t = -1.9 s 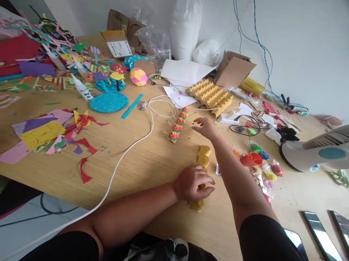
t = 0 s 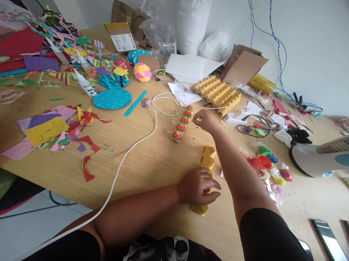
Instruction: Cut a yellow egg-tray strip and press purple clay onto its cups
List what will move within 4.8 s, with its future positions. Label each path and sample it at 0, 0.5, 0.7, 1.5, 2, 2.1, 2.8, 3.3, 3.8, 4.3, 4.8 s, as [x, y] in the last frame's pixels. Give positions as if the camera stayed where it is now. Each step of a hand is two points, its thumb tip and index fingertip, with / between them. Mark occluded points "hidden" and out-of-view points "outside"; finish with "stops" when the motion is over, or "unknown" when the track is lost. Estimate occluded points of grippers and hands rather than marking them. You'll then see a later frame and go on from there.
right hand: [194, 121]/[193, 121] [194, 120]/[192, 121] [195, 122]/[193, 122] [197, 125]/[193, 126] [198, 128]/[190, 124] [199, 128]/[189, 124] [198, 128]/[188, 124] [202, 122]/[199, 121] [203, 113]/[206, 108] [206, 103]/[204, 108] [208, 104]/[203, 106]

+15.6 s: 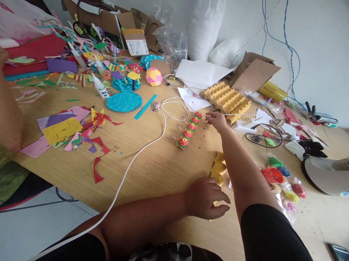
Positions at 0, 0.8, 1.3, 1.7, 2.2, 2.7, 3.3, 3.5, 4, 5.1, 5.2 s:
purple clay in clear plastic bag: hidden [238, 186] [238, 186] [235, 185] [237, 191] [230, 202] [229, 202] [230, 202] [226, 201] [229, 200] [228, 199]
left hand: [229, 209]/[228, 203] [228, 210]/[227, 204] [222, 192]/[223, 190] [218, 197]/[223, 186] [216, 192]/[219, 184] [224, 194]/[218, 197] [221, 194]/[219, 196] [221, 195]/[220, 196] [219, 190]/[213, 193] [222, 194]/[220, 188] [221, 192]/[218, 188]
right hand: [204, 117]/[205, 115] [227, 145]/[224, 144] [263, 208]/[265, 191] [229, 186]/[235, 174] [226, 191]/[236, 179] [217, 201]/[226, 188] [217, 201]/[225, 190] [218, 200]/[225, 189] [217, 204]/[222, 189] [222, 208]/[225, 189] [222, 208]/[225, 189]

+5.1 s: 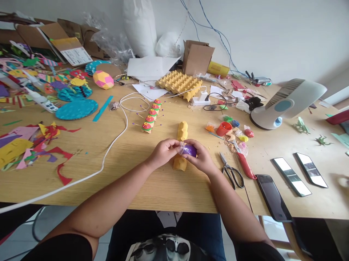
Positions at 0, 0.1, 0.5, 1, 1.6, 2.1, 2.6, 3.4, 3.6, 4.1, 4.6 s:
right hand: [182, 156]/[184, 143] [182, 155]/[184, 143] [182, 157]/[182, 145] [184, 154]/[185, 142] [183, 155]/[183, 142] [183, 152]/[186, 142] [181, 155]/[185, 146] [185, 157]/[182, 143] [187, 151]/[189, 139] [189, 148]/[190, 150] [187, 151]/[188, 154]

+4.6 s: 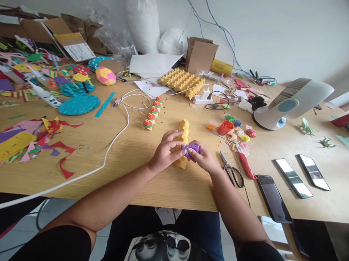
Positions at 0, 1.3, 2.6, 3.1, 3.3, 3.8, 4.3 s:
purple clay in clear plastic bag: [192, 149] [205, 138] [188, 144] [188, 146] [188, 145] [187, 145] [189, 148]
small piece of purple clay: hidden [167, 128] [181, 139] [182, 138] [185, 140] [184, 142] [182, 136]
left hand: [185, 150]/[186, 147] [170, 132]/[168, 128] [183, 149]/[183, 136] [184, 150]/[185, 138] [185, 151]/[188, 140] [185, 151]/[185, 140] [185, 149]/[182, 135]
right hand: [187, 148]/[188, 151] [210, 134]/[208, 137] [189, 147]/[186, 139] [188, 147]/[186, 139] [187, 147]/[185, 139] [189, 147]/[186, 143] [188, 149]/[185, 147]

